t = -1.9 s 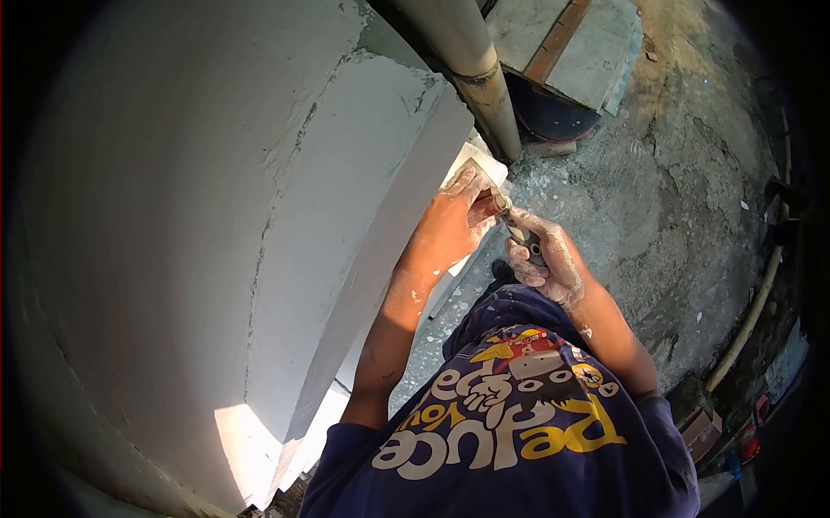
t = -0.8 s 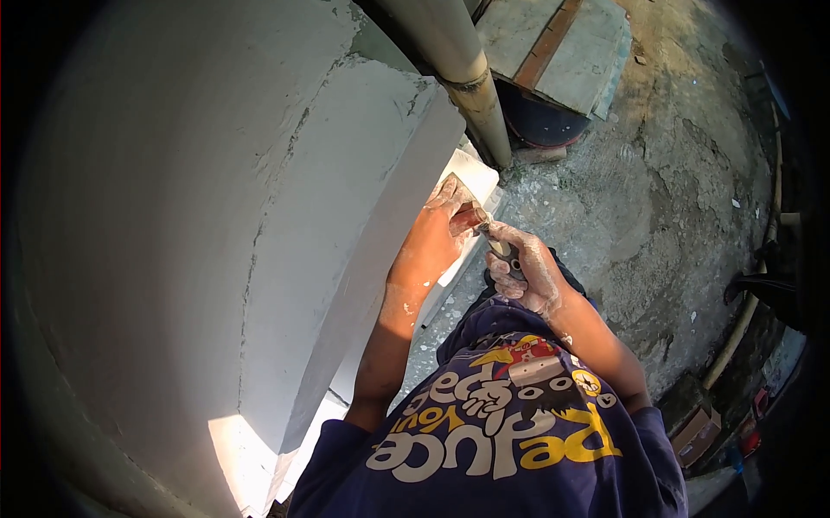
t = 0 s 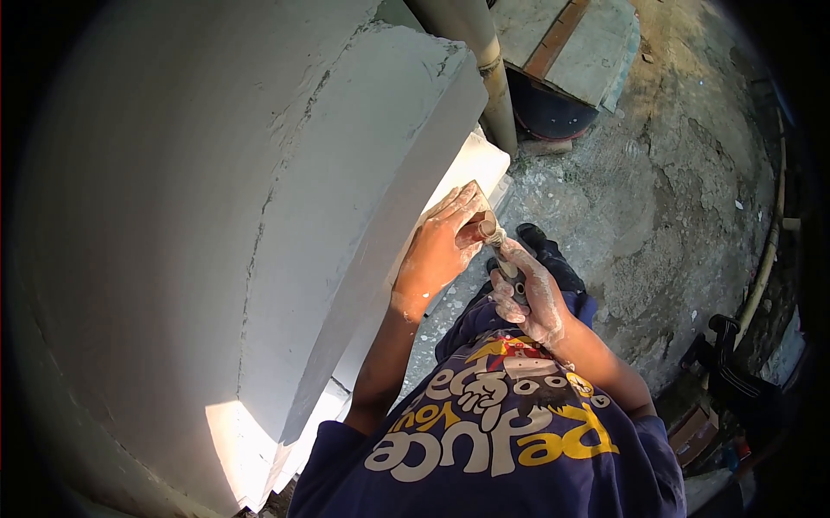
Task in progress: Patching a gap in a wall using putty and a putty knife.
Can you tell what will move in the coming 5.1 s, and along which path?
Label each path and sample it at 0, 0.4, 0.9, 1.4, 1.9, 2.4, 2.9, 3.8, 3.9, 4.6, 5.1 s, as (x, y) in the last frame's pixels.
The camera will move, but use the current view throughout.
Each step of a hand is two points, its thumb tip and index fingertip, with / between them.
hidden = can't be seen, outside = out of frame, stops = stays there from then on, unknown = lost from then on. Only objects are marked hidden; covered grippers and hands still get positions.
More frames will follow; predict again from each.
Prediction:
putty knife with grey handle: (501, 254) (503, 248) (503, 250) (505, 256) (507, 251) (504, 246) (501, 247) (498, 242) (501, 231) (503, 236) (512, 231)
scraper with red-brown handle: (477, 219) (484, 213) (486, 212) (488, 219) (487, 214) (484, 209) (485, 209) (498, 201) (502, 188) stops
left hand: (476, 235)/(481, 193) (482, 229)/(482, 193) (482, 229)/(483, 193) (481, 233)/(483, 200) (480, 225)/(487, 193) (476, 223)/(479, 190) (475, 220)/(481, 191) (476, 208)/(490, 186) (477, 205)/(490, 183) (481, 206)/(495, 182) (486, 211)/(494, 177)
right hand: (508, 243)/(494, 244) (512, 245)/(494, 237) (511, 240)/(492, 235) (511, 242)/(497, 243) (514, 241)/(495, 237) (512, 238)/(493, 235) (507, 235)/(489, 233) (508, 228)/(490, 224) (509, 224)/(491, 221) (514, 224)/(494, 220) (520, 223)/(501, 218)

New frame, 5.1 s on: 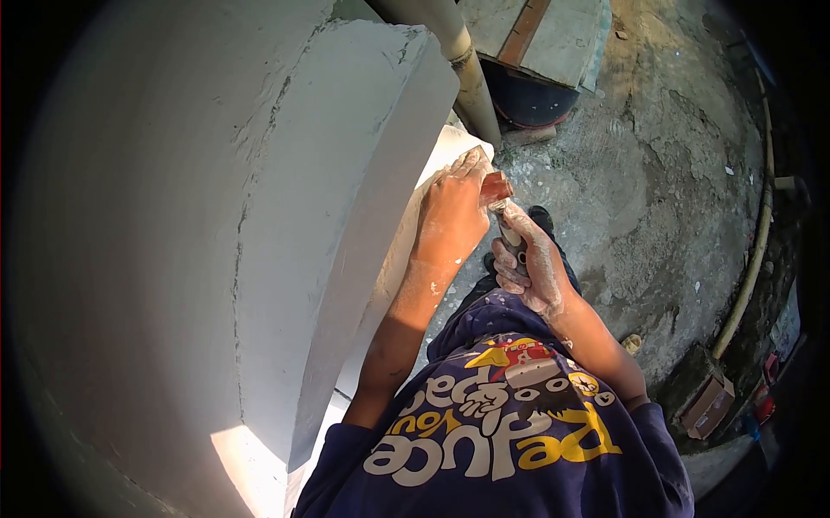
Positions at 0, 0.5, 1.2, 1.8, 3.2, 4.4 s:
putty knife with grey handle: (504, 221) (509, 200) (511, 184) (502, 194) (500, 212) (489, 220)
scraper with red-brown handle: (493, 184) (482, 175) (478, 174) (468, 181) (470, 191) (460, 205)
left hand: (475, 204)/(480, 169) (471, 192)/(467, 158) (474, 194)/(453, 155) (465, 201)/(447, 164) (469, 210)/(452, 177) (465, 223)/(444, 188)
right hand: (512, 213)/(491, 210) (509, 186)/(489, 192) (513, 174)/(499, 184) (500, 180)/(492, 193) (501, 201)/(492, 210) (493, 214)/(484, 223)

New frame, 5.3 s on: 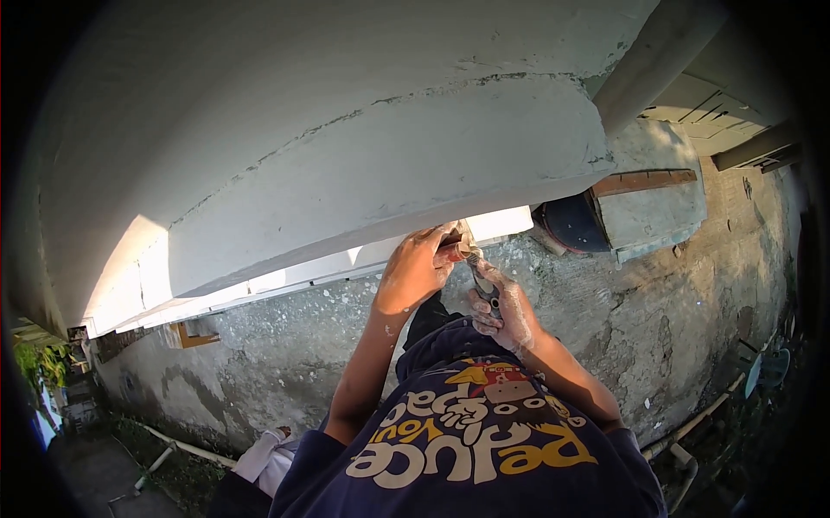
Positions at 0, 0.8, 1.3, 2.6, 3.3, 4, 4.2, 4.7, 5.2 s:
putty knife with grey handle: (476, 265) (473, 260) (475, 272) (468, 256) (446, 273) (409, 289) (401, 282) (398, 291) (379, 281)
scraper with red-brown handle: (455, 242) (444, 246) (447, 253) (434, 256) (411, 260) (397, 262) (390, 253) (385, 263) (373, 252)
left hand: (448, 263)/(450, 220) (448, 266)/(434, 229) (455, 272)/(439, 238) (439, 267)/(415, 245) (420, 273)/(401, 250) (400, 277)/(386, 246) (398, 278)/(384, 247) (385, 277)/(376, 248) (374, 272)/(364, 248)
right hand: (484, 258)/(474, 269) (476, 246)/(474, 261) (475, 254)/(471, 269) (461, 241)/(462, 261) (441, 255)/(435, 272) (416, 274)/(401, 286) (408, 273)/(397, 285) (401, 277)/(390, 289) (385, 270)/(374, 285)

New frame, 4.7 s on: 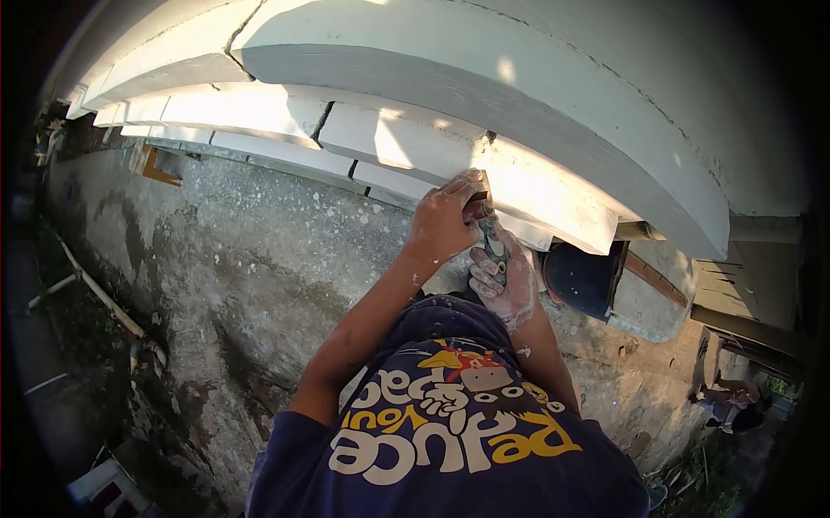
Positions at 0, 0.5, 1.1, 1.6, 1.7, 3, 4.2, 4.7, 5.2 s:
putty knife with grey handle: (489, 232) (478, 213) (477, 210) (485, 219) (488, 218) (514, 234) (509, 262) (582, 259) (596, 249)
scraper with red-brown handle: (477, 201) (476, 183) (475, 178) (482, 185) (483, 186) (503, 198) (497, 225) (550, 267) (477, 225)
left hand: (468, 212)/(478, 182) (464, 201)/(470, 175) (463, 201)/(468, 174) (474, 201)/(475, 182) (474, 206)/(474, 185) (496, 212)/(500, 183) (481, 236)/(506, 209) (538, 274)/(566, 242) (477, 228)/(494, 200)
right hand: (499, 221)/(483, 226) (489, 207)/(472, 212) (486, 210)/(469, 216) (492, 211)/(478, 215) (495, 214)/(482, 218) (523, 222)/(513, 233) (518, 266)/(512, 259) (609, 264)/(604, 258) (647, 247)/(645, 243)

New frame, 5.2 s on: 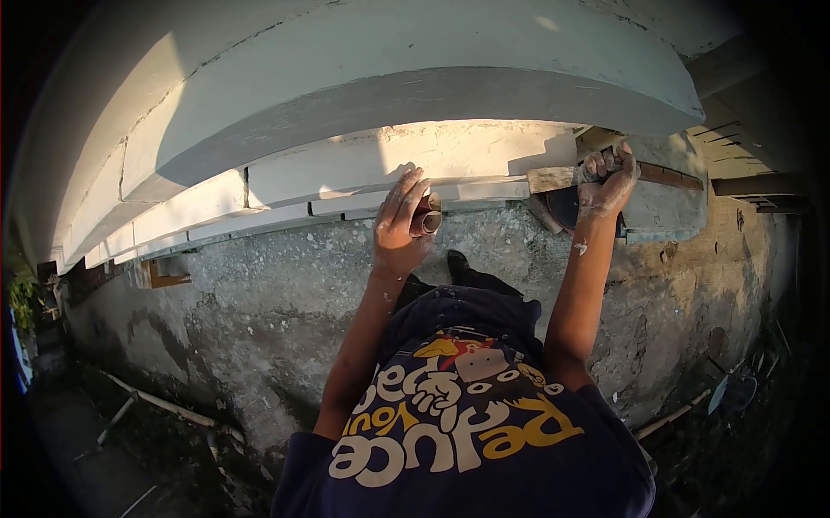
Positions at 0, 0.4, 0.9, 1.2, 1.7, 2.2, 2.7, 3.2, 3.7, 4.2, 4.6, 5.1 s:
putty knife with grey handle: (571, 176) (564, 167) (561, 171) (557, 168) (565, 163) (505, 165) (546, 159) (548, 158) (514, 154) (519, 153) (497, 153) (480, 154)
scraper with red-brown handle: (425, 212) (356, 195) (351, 190) (356, 192) (361, 189) (363, 185) (365, 188) (375, 183) (381, 173) (391, 183) (390, 187) (333, 203)
left hand: (430, 214)/(428, 181) (365, 201)/(355, 171) (361, 199)/(354, 169) (364, 200)/(356, 172) (368, 192)/(359, 166) (369, 189)/(359, 167) (372, 194)/(358, 171) (378, 186)/(368, 167) (384, 182)/(372, 162) (387, 189)/(379, 169) (390, 193)/(377, 172) (339, 212)/(330, 182)
right hand: (624, 148)/(621, 145) (617, 142)/(611, 148) (617, 156)/(614, 147) (614, 147)/(612, 141) (610, 136)/(608, 133) (567, 127)/(560, 123) (592, 131)/(589, 132) (604, 142)/(602, 142) (577, 128)/(575, 126) (567, 124)/(566, 122) (547, 116)/(545, 117) (525, 119)/(523, 132)

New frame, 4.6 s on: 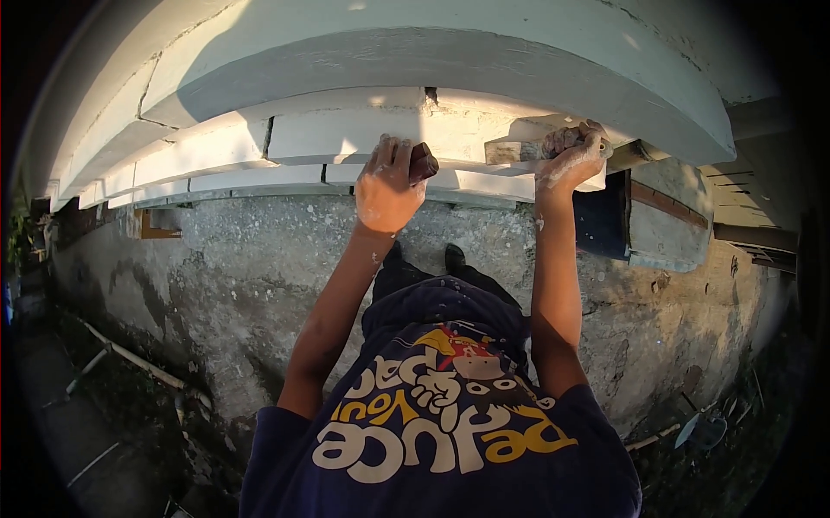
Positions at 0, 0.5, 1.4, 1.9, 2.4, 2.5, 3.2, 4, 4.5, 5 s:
putty knife with grey handle: (532, 152) (519, 148) (475, 147) (429, 139) (415, 138) (431, 136) (425, 140) (400, 145) (370, 138) (404, 126)
scraper with red-brown handle: (421, 162) (358, 168) (318, 174) (318, 166) (286, 158) (282, 163) (285, 150) (299, 149) stops
left hand: (420, 168)/(413, 144) (362, 179)/(360, 145) (323, 186)/(323, 144) (325, 180)/(325, 145) (296, 167)/(288, 139) (290, 167)/(283, 141) (296, 159)/(289, 130) (306, 162)/(297, 129) (308, 156)/(297, 128) (305, 154)/(296, 126)
right hand: (587, 127)/(585, 128) (569, 124)/(565, 136) (535, 129)/(529, 140) (493, 115)/(486, 120) (461, 113)/(471, 101) (480, 113)/(487, 103) (474, 114)/(476, 111) (454, 118)/(453, 116) (427, 110)/(429, 112) (452, 101)/(443, 109)

